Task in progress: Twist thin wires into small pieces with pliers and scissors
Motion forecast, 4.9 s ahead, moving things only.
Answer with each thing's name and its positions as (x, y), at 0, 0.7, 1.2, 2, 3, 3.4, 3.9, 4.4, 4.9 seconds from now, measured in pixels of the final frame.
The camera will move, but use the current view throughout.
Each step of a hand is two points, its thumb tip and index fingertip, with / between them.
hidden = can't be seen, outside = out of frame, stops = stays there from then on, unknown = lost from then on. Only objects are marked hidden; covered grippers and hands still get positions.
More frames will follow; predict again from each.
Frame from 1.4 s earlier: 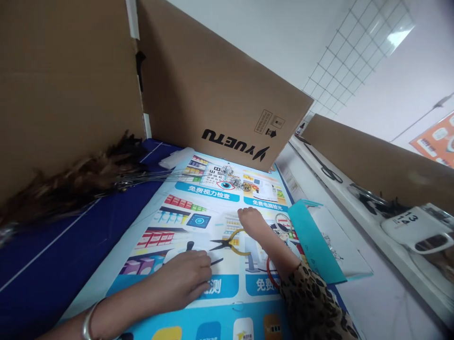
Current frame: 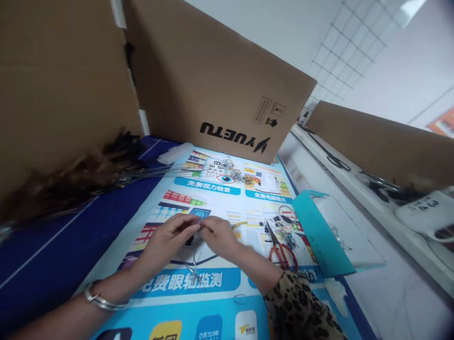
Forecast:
left hand: (198, 226)/(200, 219) (195, 228)/(197, 224) (190, 218)/(189, 216) (192, 219)/(193, 221) (202, 230)/(201, 237) (202, 229)/(200, 237) (202, 228)/(198, 234) (198, 231)/(195, 237) (198, 234)/(197, 238)
right hand: (204, 227)/(198, 229) (199, 236)/(199, 235) (201, 231)/(202, 233) (234, 235)/(229, 231) (206, 217)/(206, 221) (205, 219)/(206, 224) (209, 215)/(210, 221) (218, 208)/(217, 215) (218, 210)/(218, 221)

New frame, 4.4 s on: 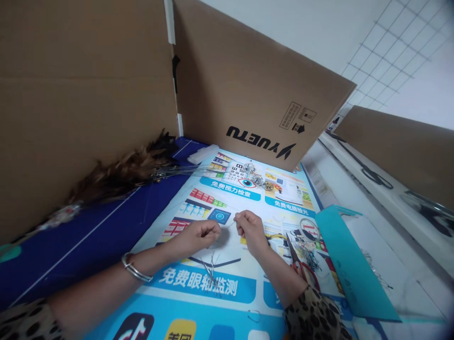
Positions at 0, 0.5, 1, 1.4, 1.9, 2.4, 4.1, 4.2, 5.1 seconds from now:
single thin wire: (228, 224) (227, 228) (225, 229) (230, 221) (232, 220) (201, 235) hidden hidden hidden
left hand: (218, 235)/(215, 240) (218, 238)/(216, 242) (219, 238)/(215, 242) (215, 221)/(219, 231) (220, 229)/(219, 239) (175, 248)/(177, 254) unknown
right hand: (238, 214)/(236, 221) (239, 216)/(237, 227) (231, 223)/(230, 230) (246, 212)/(243, 219) (247, 210)/(244, 217) (224, 231)/(223, 236) (220, 241)/(216, 243) stops

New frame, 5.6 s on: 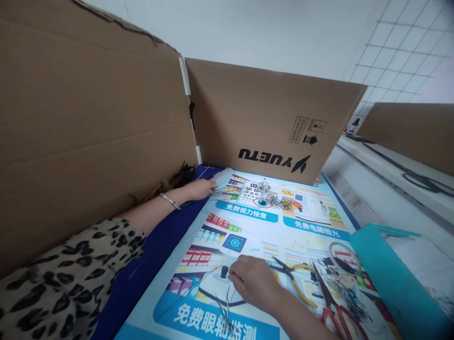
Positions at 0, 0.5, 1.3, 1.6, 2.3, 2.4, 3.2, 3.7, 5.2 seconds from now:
few long thin wires: hidden hidden (199, 151) (198, 182) (179, 186) (175, 186) (155, 182) (235, 257) (253, 247)
right hand: (232, 275)/(230, 276) (232, 275)/(230, 276) (232, 274)/(230, 277) (232, 274)/(231, 278) (231, 273)/(230, 277) (231, 274)/(230, 277) (232, 274)/(230, 278) (244, 254)/(236, 256) (254, 239)/(249, 247)

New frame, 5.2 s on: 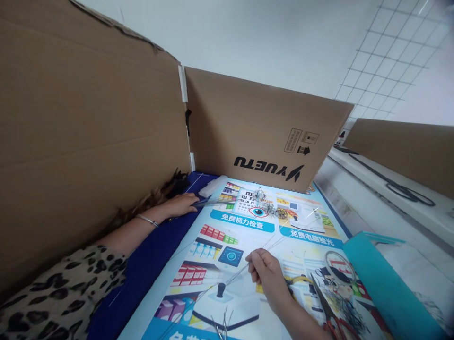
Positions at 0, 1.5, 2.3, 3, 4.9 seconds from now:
bundle of long silver wires: (207, 202) (204, 150) (242, 196) (198, 206) (211, 200)
left hand: (198, 210)/(200, 204) (213, 191)/(217, 189) (217, 221)/(222, 223) (179, 222)/(184, 218) (210, 202)/(210, 196)

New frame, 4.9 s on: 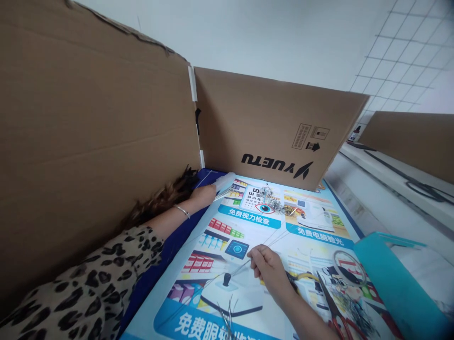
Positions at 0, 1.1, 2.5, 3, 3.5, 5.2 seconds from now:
bundle of long silver wires: (219, 195) (205, 205) (190, 213) (207, 201) (212, 199) (178, 208)
clear plastic bag: (224, 182) (224, 182) (224, 182) (224, 182) (224, 182) (205, 145)
left hand: (218, 197)/(218, 192) (222, 195)/(222, 192) (161, 239)/(155, 242) (205, 210)/(203, 205) (209, 205)/(209, 200) (196, 186)/(197, 188)
right hand: (254, 250)/(249, 257) (255, 250)/(249, 258) (249, 262)/(245, 268) (250, 262)/(245, 271) stops

